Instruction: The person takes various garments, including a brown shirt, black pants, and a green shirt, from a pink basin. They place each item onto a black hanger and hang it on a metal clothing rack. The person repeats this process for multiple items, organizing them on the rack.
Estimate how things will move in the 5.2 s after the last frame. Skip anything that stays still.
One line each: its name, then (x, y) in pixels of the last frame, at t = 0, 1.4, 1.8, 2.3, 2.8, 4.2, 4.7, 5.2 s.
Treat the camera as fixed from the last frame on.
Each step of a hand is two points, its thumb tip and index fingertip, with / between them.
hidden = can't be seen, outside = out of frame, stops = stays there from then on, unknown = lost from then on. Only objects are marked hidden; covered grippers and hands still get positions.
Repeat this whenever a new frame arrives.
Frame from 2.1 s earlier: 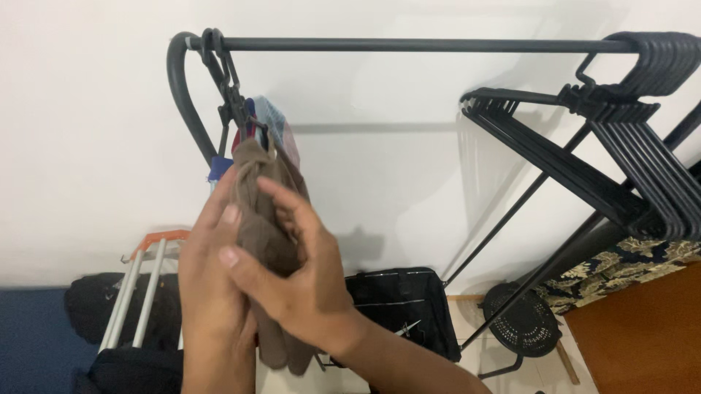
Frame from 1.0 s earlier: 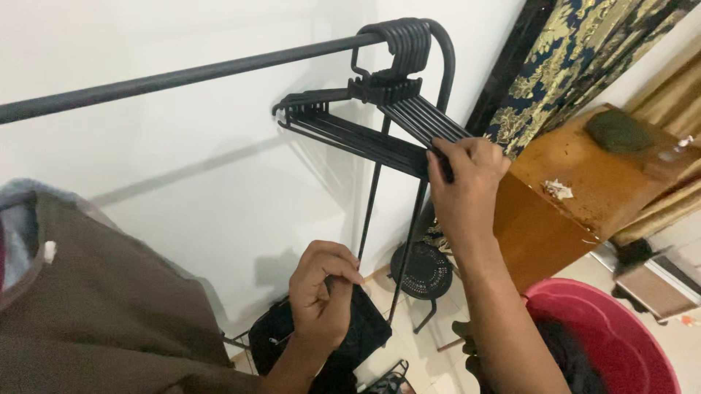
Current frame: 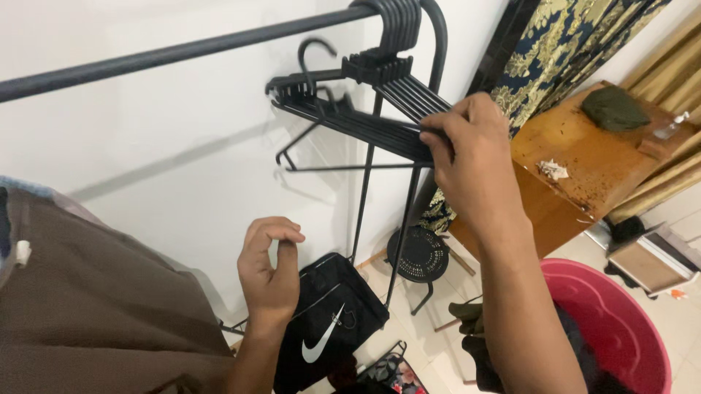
black plastic hanger: (350, 137) (482, 354) (467, 343) (544, 389) (621, 355) outside (532, 345) (523, 354)
black shirt: (575, 345) (571, 345) (582, 335) (602, 354) (655, 357) (675, 354) (557, 303) (528, 315)
left hand: (290, 236)/(298, 240) (462, 345)/(459, 339) (443, 337)/(443, 344) (530, 369)/(528, 359) (571, 386)/(580, 355) (624, 300)/(614, 295) (504, 319)/(505, 300) (458, 393)/(455, 375)
right hand: (425, 134)/(425, 122) (556, 379)/(560, 379) (548, 359)/(555, 361) outside outside/(589, 370) outside outside/(510, 377) (510, 372)/(486, 344)

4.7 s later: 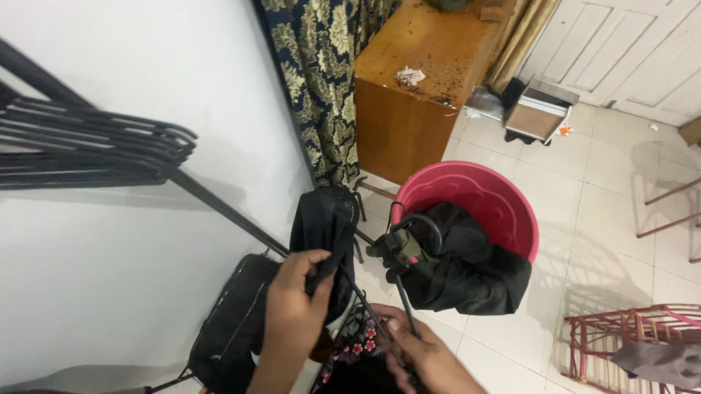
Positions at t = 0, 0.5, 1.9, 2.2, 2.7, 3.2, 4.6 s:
black plastic hanger: (372, 279) (376, 287) (343, 325) (311, 357) (287, 351) (297, 360) (355, 294)
black shirt: (323, 252) (351, 254) (304, 354) (304, 392) (293, 386) (308, 383) (313, 321)
left hand: (328, 273)/(322, 255) (333, 352)/(326, 337) (300, 348)/(275, 307) (301, 344)/(291, 321) (273, 336)/(264, 319) (287, 360)/(282, 348) (246, 323)/(248, 307)
right hand: (393, 321)/(374, 312) (368, 311)/(353, 290) (352, 382)/(341, 357) outside/(341, 377) (362, 388)/(362, 350) (356, 350)/(346, 337) (381, 317)/(381, 306)

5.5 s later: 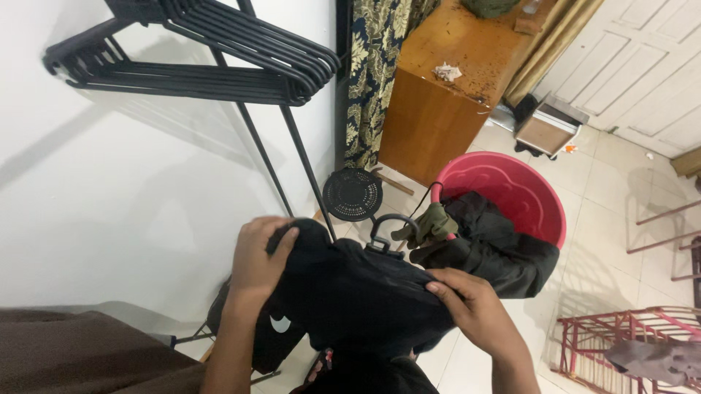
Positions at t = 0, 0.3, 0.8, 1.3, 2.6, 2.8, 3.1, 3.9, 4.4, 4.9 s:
black plastic hanger: (378, 263) (374, 271) (356, 246) (376, 238) (312, 227) (254, 247) (148, 270) outside outside outside
black shirt: (356, 295) (374, 299) (372, 275) (386, 246) (336, 257) (285, 283) (175, 298) outside outside outside
left hand: (297, 228)/(290, 220) (340, 287)/(326, 280) (329, 276)/(322, 275) (349, 263)/(340, 269) (329, 286)/(330, 269) (284, 293)/(283, 277) (221, 319)/(206, 301) outside outside (24, 379)/(10, 378)
right hand: (430, 289)/(425, 279) (431, 282)/(427, 270) (399, 297)/(398, 283) (400, 233)/(408, 238) (368, 296)/(336, 228) (334, 352)/(285, 260) outside/(200, 276) outside outside outside

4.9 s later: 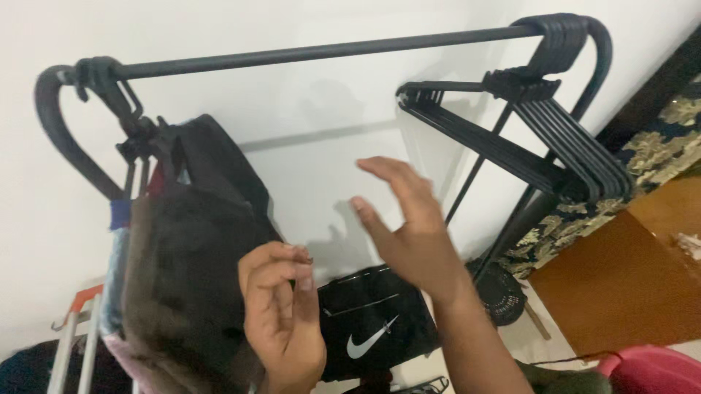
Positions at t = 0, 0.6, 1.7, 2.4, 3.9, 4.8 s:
black plastic hanger: (502, 123) (520, 134) (642, 355) (608, 380) outside outside
left hand: (307, 275)/(306, 270) (425, 247)/(431, 235) (573, 341)/(566, 331) (549, 385)/(546, 388) outside outside/(452, 389)
right hand: (352, 204)/(361, 162) (562, 169)/(575, 155) (689, 390)/outside outside outside outside

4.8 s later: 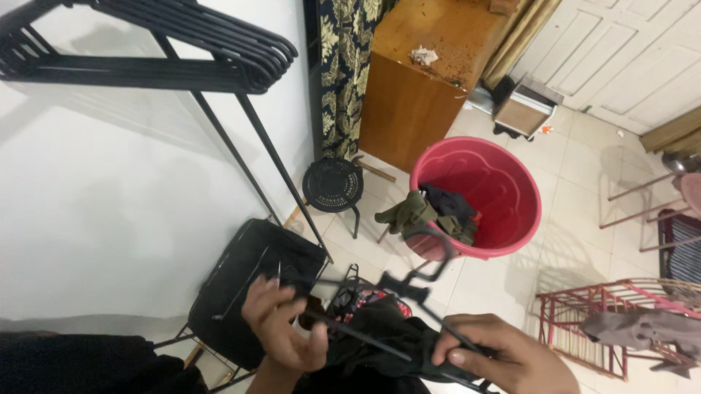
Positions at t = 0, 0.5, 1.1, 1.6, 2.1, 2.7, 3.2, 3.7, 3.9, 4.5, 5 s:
black plastic hanger: (389, 317) (555, 287) (441, 325) (388, 324) (338, 296) (356, 298) (350, 310) (342, 316) (348, 318) (387, 288) (416, 242)
dark green-black garment: (383, 345) (428, 349) (397, 323) (387, 331) (379, 329) (377, 315) (371, 337) (369, 343) (359, 340) (403, 309) (418, 261)
left hand: (320, 322)/(297, 302) (323, 316)/(327, 320) (335, 263)/(333, 265) (383, 322)/(375, 304) (322, 298)/(317, 288) (338, 302)/(330, 295) (360, 317)/(354, 315) (344, 316)/(339, 306) (314, 300)/(319, 287) (366, 294)/(360, 285) (403, 243)/(396, 244)
right hand: (452, 358)/(446, 362) (583, 362)/(565, 362) (493, 357)/(483, 347) (423, 352)/(415, 328) (451, 331)/(458, 316) (452, 300)/(444, 303) (412, 305)/(410, 306) (396, 348)/(397, 323) (406, 330)/(410, 323) (448, 286)/(445, 275) (432, 242)/(427, 224)

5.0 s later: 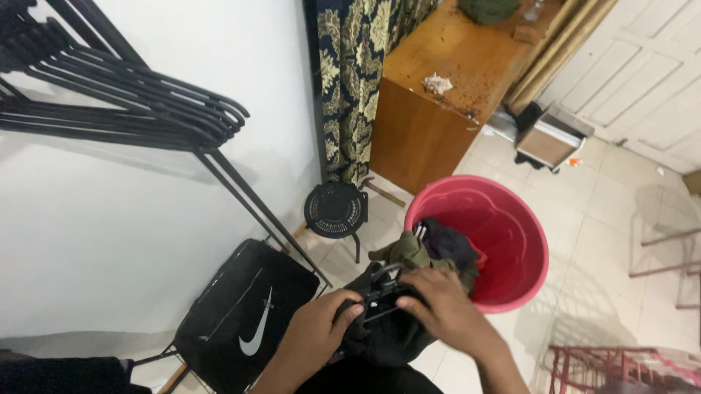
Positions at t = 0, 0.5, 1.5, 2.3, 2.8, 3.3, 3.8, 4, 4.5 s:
black plastic hanger: (381, 303) (388, 253) (364, 286) (358, 309) (293, 307) (190, 337) outside outside outside
dark green-black garment: (383, 323) (411, 261) (378, 302) (367, 284) (318, 324) (215, 346) outside outside outside
left hand: (362, 307)/(359, 304) (360, 278)/(361, 273) (343, 295)/(339, 283) (339, 319)/(336, 309) (274, 331)/(278, 330) outside outside outside outside
right hand: (399, 304)/(400, 281) (421, 266)/(420, 254) (435, 300)/(431, 298) (422, 250)/(401, 238) (344, 296)/(350, 278) (228, 286)/(212, 253) (30, 344)/(5, 300) outside outside

